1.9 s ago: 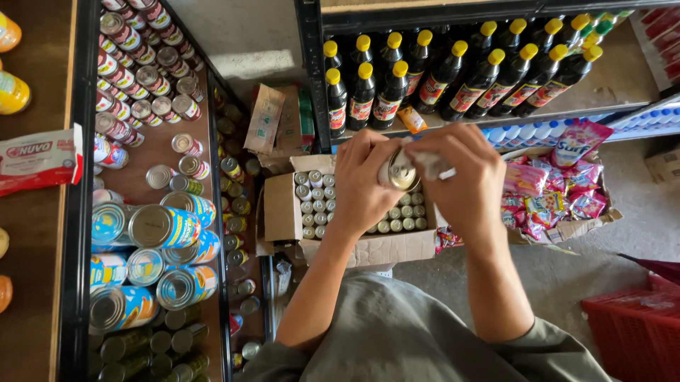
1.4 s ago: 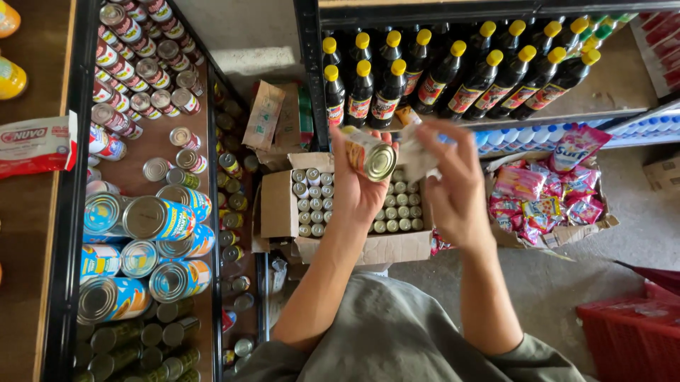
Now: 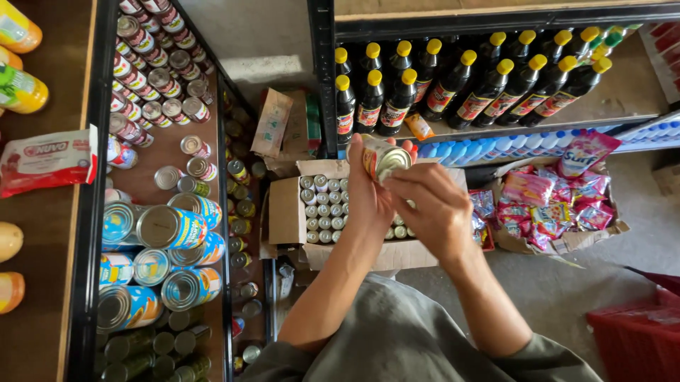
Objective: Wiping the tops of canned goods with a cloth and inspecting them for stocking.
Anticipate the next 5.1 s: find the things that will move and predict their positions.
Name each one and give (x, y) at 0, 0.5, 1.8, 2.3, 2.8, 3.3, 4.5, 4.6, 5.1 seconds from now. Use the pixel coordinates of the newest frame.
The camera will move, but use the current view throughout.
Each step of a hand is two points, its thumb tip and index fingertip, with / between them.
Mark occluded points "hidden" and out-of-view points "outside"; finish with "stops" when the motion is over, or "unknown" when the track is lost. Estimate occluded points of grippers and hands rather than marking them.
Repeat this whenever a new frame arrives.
small white-labeled can with gold lid: (386, 162) (387, 160) (373, 143) (385, 148) (385, 144) (386, 148) (382, 153) (385, 153) (377, 149)
crumpled white wiping cloth: (391, 180) (405, 190) (375, 166) (400, 156) (392, 161) (397, 163) (385, 169) (396, 158) (376, 168)
left hand: (357, 137)/(384, 144) (360, 136)/(388, 140) (344, 119)/(367, 127) (367, 125)/(383, 130) (360, 118)/(379, 126) (364, 125)/(382, 132) (358, 127)/(379, 136) (368, 131)/(388, 137) (349, 125)/(376, 132)
right hand: (391, 179)/(386, 187) (390, 172)/(386, 177) (386, 163)/(373, 170) (401, 145)/(390, 153) (394, 151)/(384, 155) (397, 152)/(386, 158) (397, 161)/(385, 166) (396, 149)/(387, 154) (388, 168)/(376, 172)

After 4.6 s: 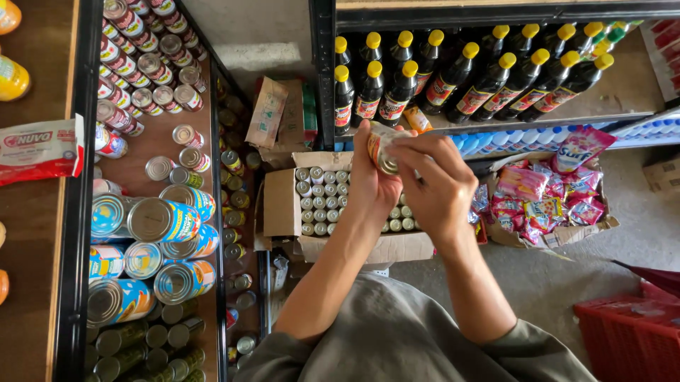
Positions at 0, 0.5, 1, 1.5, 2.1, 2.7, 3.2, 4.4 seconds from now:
small white-labeled can with gold lid: (386, 147) (377, 144) (380, 150) (375, 149) (378, 147) (384, 151) (391, 159) (447, 190)
crumpled white wiping cloth: (399, 155) (378, 165) hidden hidden (378, 174) hidden hidden hidden
left hand: (368, 125)/(389, 131) (349, 118)/(376, 126) (362, 126)/(382, 133) (352, 124)/(365, 132) (355, 123)/(379, 129) (366, 125)/(380, 133) (368, 132)/(378, 140) (422, 171)/(448, 165)
right hand: (399, 146)/(390, 151) (390, 165)/(378, 170) (391, 152)/(379, 158) (389, 156)/(377, 163) (379, 171)/(372, 179) (398, 163)/(385, 173) (420, 165)/(412, 175) (454, 258)/(443, 184)

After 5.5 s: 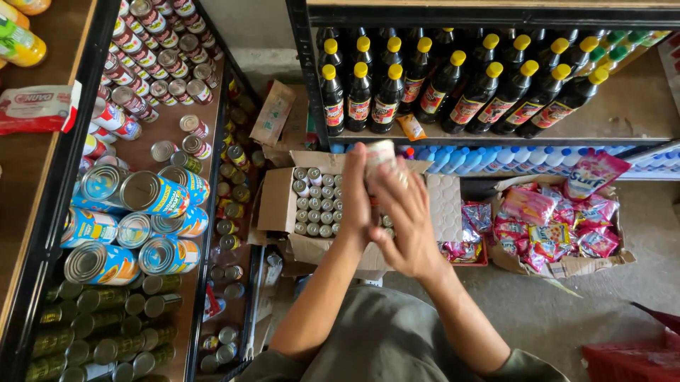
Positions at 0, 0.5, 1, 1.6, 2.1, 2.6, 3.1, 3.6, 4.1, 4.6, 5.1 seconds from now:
small white-labeled can with gold lid: (380, 164) (383, 164) (392, 166) (399, 182) (362, 181) (342, 206) (334, 219) (334, 224) (333, 208) (331, 204) hidden
crumpled white wiping cloth: (399, 176) (396, 180) (408, 181) (406, 185) (389, 190) hidden hidden hidden hidden (336, 215) (344, 143)
left hand: (360, 149)/(379, 151) (356, 140)/(396, 150) (377, 146)/(389, 159) (383, 162)/(404, 170) (381, 181)/(360, 160) (345, 210)/(336, 180) (334, 216)/(329, 192) (334, 226)/(327, 208) (331, 212)/(322, 202) (332, 211)/(324, 199) (333, 138)/(331, 123)
right hand: (371, 235)/(370, 182) (374, 241)/(371, 189) (386, 239)/(384, 185) (399, 218)/(395, 168) (384, 192)/(377, 173) (341, 216)/(344, 193) (332, 226)/(337, 204) (328, 227)/(336, 213) (327, 214)/(333, 201) (329, 215)/(335, 204) (343, 136)/(335, 132)

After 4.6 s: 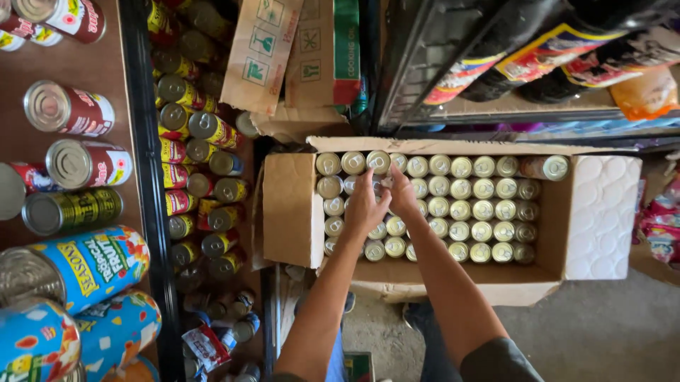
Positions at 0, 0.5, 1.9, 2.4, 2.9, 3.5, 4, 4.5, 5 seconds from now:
small white-labeled can with gold lid: (378, 163) hidden hidden (480, 264) stops
crumpled white wiping cloth: (387, 184) (531, 127) hidden hidden hidden hidden hidden hidden hidden
left hand: (388, 194)/(373, 168) (524, 131)/(537, 61) unknown
right hand: (375, 185)/(384, 162) (542, 103)/(499, 79) unknown

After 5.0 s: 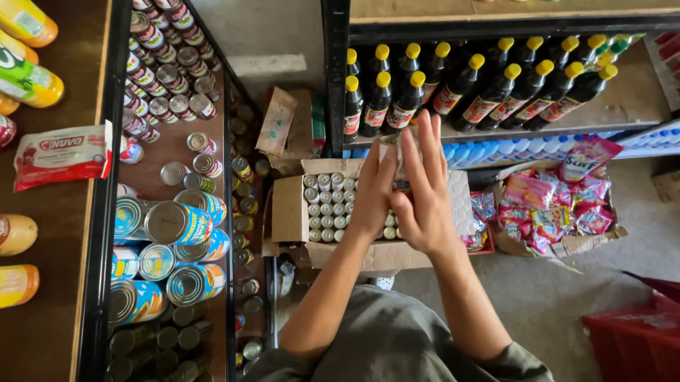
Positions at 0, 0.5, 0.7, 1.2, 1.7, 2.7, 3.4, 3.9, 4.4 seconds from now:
small white-labeled can with gold lid: (393, 157) (396, 156) (390, 145) (390, 153) (396, 149) (408, 134) (397, 151) (402, 159) (400, 153)
left hand: (389, 154)/(393, 135) (391, 149)/(414, 151) (383, 138)/(395, 152) (392, 155)/(394, 140) (393, 142)/(409, 138) (395, 122)/(417, 125) (384, 138)/(395, 144) (403, 152)/(408, 134) (403, 141)/(415, 129)
right hand: (392, 199)/(403, 133) (383, 221)/(394, 163) (378, 216)/(383, 163) (384, 192)/(396, 134) (384, 190)/(391, 131) (393, 186)/(404, 129) (391, 197)/(401, 141) (400, 195)/(406, 135) (398, 187)/(407, 126)

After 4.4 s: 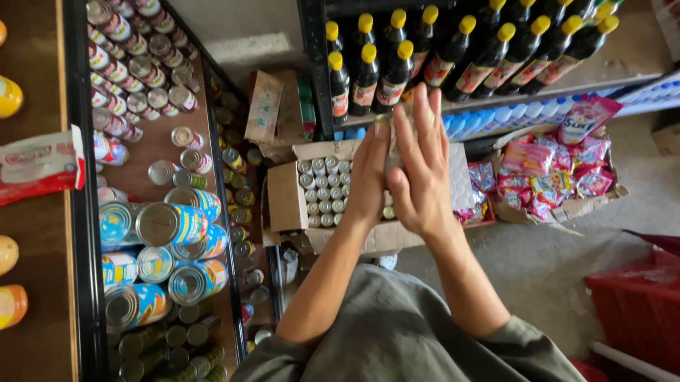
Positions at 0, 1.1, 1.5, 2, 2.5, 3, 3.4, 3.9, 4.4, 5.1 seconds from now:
small white-labeled can with gold lid: (391, 138) (374, 123) (382, 124) (362, 121) (372, 124) (391, 125) (369, 124) (373, 121) (390, 117) (382, 140)
left hand: (394, 125)/(406, 109) (359, 118)/(369, 117) (367, 117)/(393, 110) (359, 115)/(366, 96) (363, 118)/(371, 107) (384, 116)/(400, 111) (364, 107)/(369, 97) (357, 113)/(378, 109) (392, 116)/(390, 98) (376, 123)/(396, 119)
right hand: (391, 176)/(396, 109) (366, 207)/(369, 154) (370, 192)/(373, 136) (355, 208)/(357, 154) (364, 203)/(363, 154) (381, 188)/(382, 138) (361, 202)/(357, 148) (363, 196)/(359, 144) (385, 188)/(390, 131) (377, 185)/(376, 124)

